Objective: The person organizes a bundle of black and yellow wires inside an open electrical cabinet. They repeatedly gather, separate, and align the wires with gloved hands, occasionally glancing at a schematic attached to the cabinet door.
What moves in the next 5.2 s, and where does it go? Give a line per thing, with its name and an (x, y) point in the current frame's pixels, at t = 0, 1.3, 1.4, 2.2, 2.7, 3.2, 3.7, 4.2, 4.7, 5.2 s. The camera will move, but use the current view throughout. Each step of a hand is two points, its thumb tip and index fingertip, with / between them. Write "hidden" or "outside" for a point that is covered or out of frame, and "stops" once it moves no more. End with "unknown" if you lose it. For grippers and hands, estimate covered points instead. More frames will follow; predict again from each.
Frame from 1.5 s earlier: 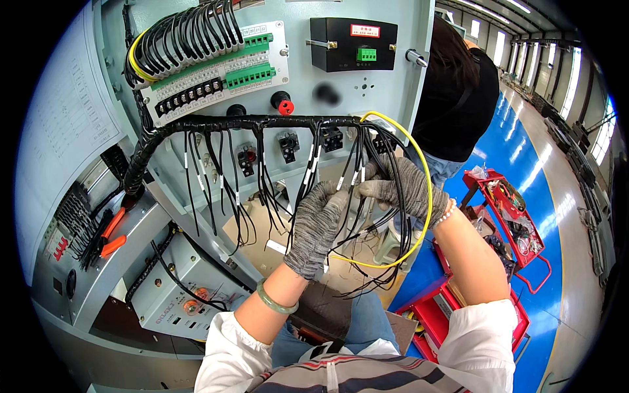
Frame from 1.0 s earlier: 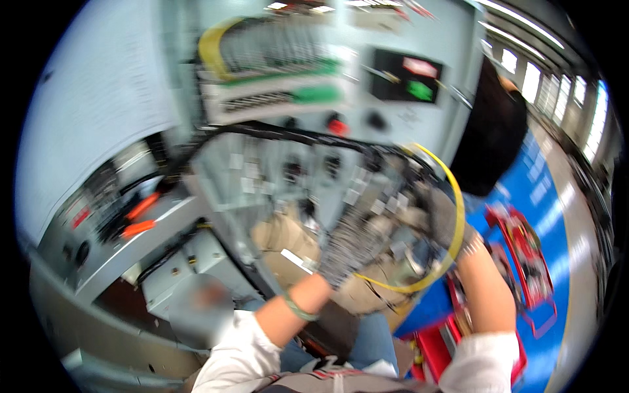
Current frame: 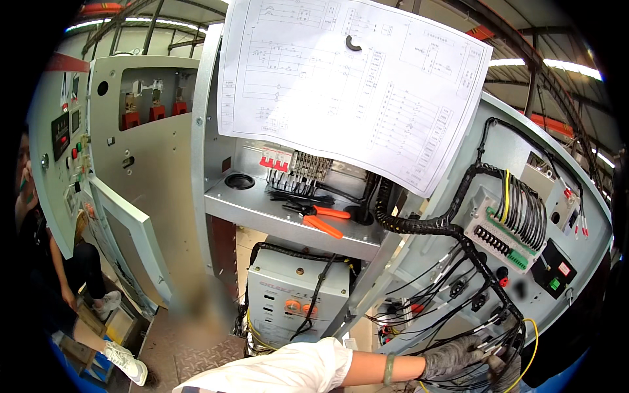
bundle of black wires: (507, 346) (507, 346) (506, 346) (501, 347) (500, 353) (499, 354) (498, 355) (498, 356) (495, 359) (498, 361)
left hand: (482, 355)/(484, 347) (482, 356)/(483, 352) (482, 356)/(484, 352) (473, 352)/(479, 346) (478, 349)/(478, 349) (481, 358)/(478, 352) (480, 355)/(478, 353) (481, 346)/(475, 348) (447, 376)/(447, 369) outside/(431, 381)
right hand: (493, 355)/(497, 355) (492, 357)/(496, 354) (493, 355)/(496, 354) (487, 353)/(490, 350) (487, 353)/(487, 353) (488, 349)/(486, 353) (490, 346)/(487, 344) (490, 342)/(484, 349) stops

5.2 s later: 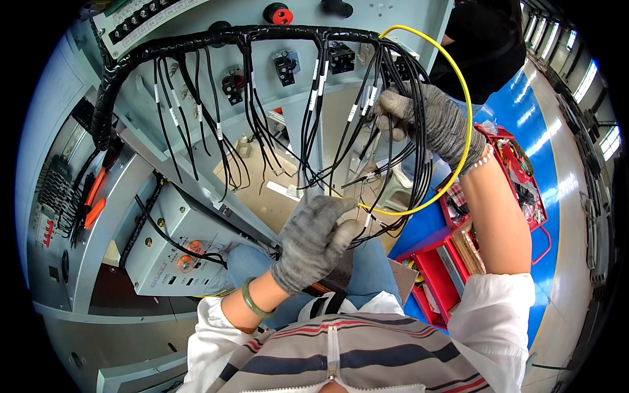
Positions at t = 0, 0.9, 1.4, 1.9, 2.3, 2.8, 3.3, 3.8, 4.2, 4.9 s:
left hand: (355, 229)/(349, 204) (351, 215)/(364, 212) (347, 220)/(364, 213) (349, 213)/(364, 213) (374, 165)/(384, 179) (388, 158)/(399, 163) (367, 194)/(380, 191) (365, 236)/(375, 222) (347, 254)/(351, 238) (336, 92)/(358, 50)
right hand: (376, 98)/(377, 116) (374, 95)/(374, 114) (372, 97)/(375, 114) (372, 99)/(375, 115) (371, 100)/(374, 119) (379, 110)/(378, 114) (375, 111)/(379, 118) (378, 108)/(380, 119) (376, 112)/(382, 119) (388, 103)/(385, 103)

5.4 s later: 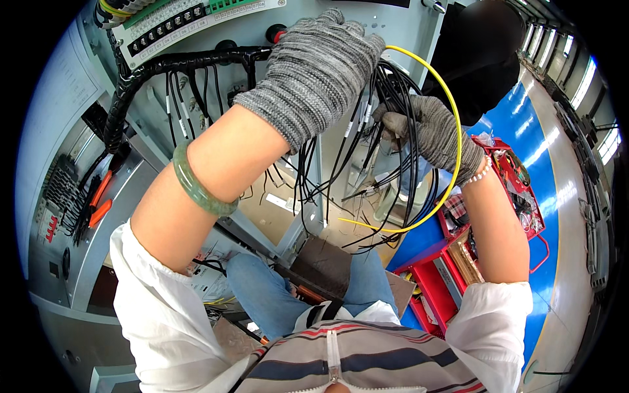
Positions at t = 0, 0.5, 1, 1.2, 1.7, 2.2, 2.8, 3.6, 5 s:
bundle of black wires: (408, 133) (410, 124) (420, 110) (420, 111) (420, 114) (416, 125) (406, 120) (408, 114) (425, 97)
yellow wire: (459, 155) (462, 151) (476, 134) (476, 137) (475, 137) (465, 149) (470, 155) (486, 142) (486, 86)
left hand: (356, 59)/(364, 44) (359, 51)/(360, 43) (366, 45)/(360, 36) (364, 49)/(355, 39) (367, 45)/(361, 33) (366, 46)/(365, 32) (365, 47)/(361, 30) (384, 69)/(379, 57) (386, 70)/(377, 63)
right hand: (382, 116)/(378, 120) (386, 111)/(382, 116) (393, 104)/(392, 103) (392, 106)/(391, 105) (393, 105)/(386, 105) (391, 105)/(384, 104) (390, 80)/(400, 60) (410, 74)/(410, 54) (430, 61)/(425, 55)

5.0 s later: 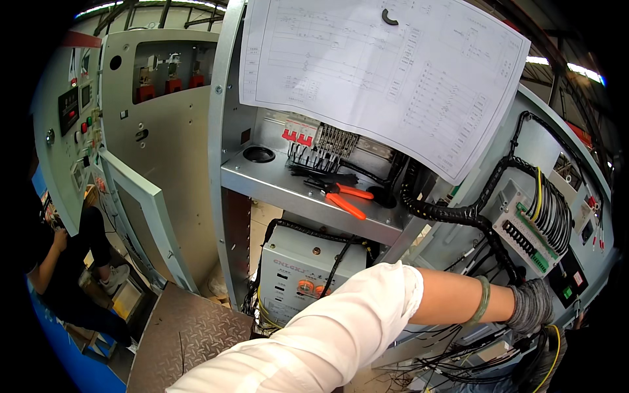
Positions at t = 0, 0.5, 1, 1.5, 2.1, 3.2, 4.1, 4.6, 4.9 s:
yellow wire: (553, 365) (551, 371) (540, 376) (544, 377) (511, 388) (508, 386) (515, 384) (523, 379) (521, 381)
left hand: (528, 325)/(528, 317) (529, 327)/(531, 319) (528, 327)/(533, 319) (529, 323)/(535, 315) (533, 315)/(547, 308) (536, 315)/(547, 305) (538, 307)/(544, 297) stops
right hand: (546, 335)/(547, 329) (544, 340)/(550, 327) (546, 337)/(547, 330) (548, 336)/(551, 328) (540, 328)/(548, 316) (543, 330)/(547, 319) (543, 316)/(536, 315) stops

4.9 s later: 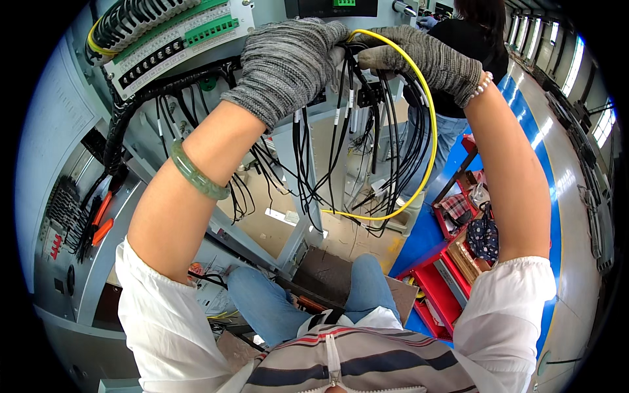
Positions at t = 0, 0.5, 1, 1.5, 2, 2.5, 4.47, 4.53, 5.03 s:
bundle of black wires: (393, 118) (378, 118) (392, 113) (390, 115) (395, 114) (397, 115) (397, 129) (398, 128) (403, 125)
yellow wire: (434, 133) (409, 140) (436, 145) (435, 144) (429, 142) (439, 137) (454, 150) stops
left hand: (339, 48)/(335, 36) (336, 56)/(329, 42) (335, 54)/(330, 42) (339, 57)/(333, 42) (351, 88)/(339, 64) (363, 75)/(349, 65) (335, 89)/(344, 95) (331, 89)/(344, 96) (392, 118)/(377, 95)
right hand: (356, 61)/(358, 55) (365, 53)/(354, 28) (369, 59)/(353, 42) (363, 55)/(354, 50) (363, 50)/(352, 43) (375, 54)/(358, 37) (360, 71)/(360, 64) stops

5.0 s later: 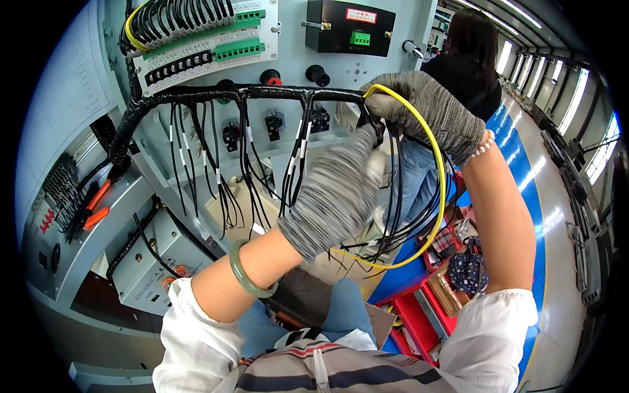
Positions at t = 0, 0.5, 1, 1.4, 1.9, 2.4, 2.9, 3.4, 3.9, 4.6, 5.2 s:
bundle of black wires: (396, 162) (392, 164) (397, 169) (396, 165) (396, 169) (396, 177) (392, 181) (407, 175) (408, 180) (411, 167) (390, 178)
yellow wire: (442, 187) (434, 190) (440, 191) (426, 189) (444, 188) (423, 201) (443, 197) (390, 189) (380, 186) (395, 206) (409, 201)
left hand: (386, 156)/(376, 132) (363, 183)/(350, 131) (360, 124)/(362, 115) (353, 131)/(356, 122) (344, 124)/(334, 112) (363, 103)/(349, 128) (362, 102)/(363, 113) (345, 83)/(338, 84) (362, 127)/(349, 100) (364, 122)/(357, 96) (366, 117)/(356, 100)
right hand: (365, 108)/(364, 103) (365, 122)/(362, 113) (369, 123)/(369, 109) (366, 123)/(360, 108) (365, 120)/(362, 105) (372, 118)/(362, 109) (365, 128)/(359, 114) (360, 109)/(357, 111) (364, 105)/(362, 115) (357, 92)/(357, 101) (368, 126)/(370, 112)

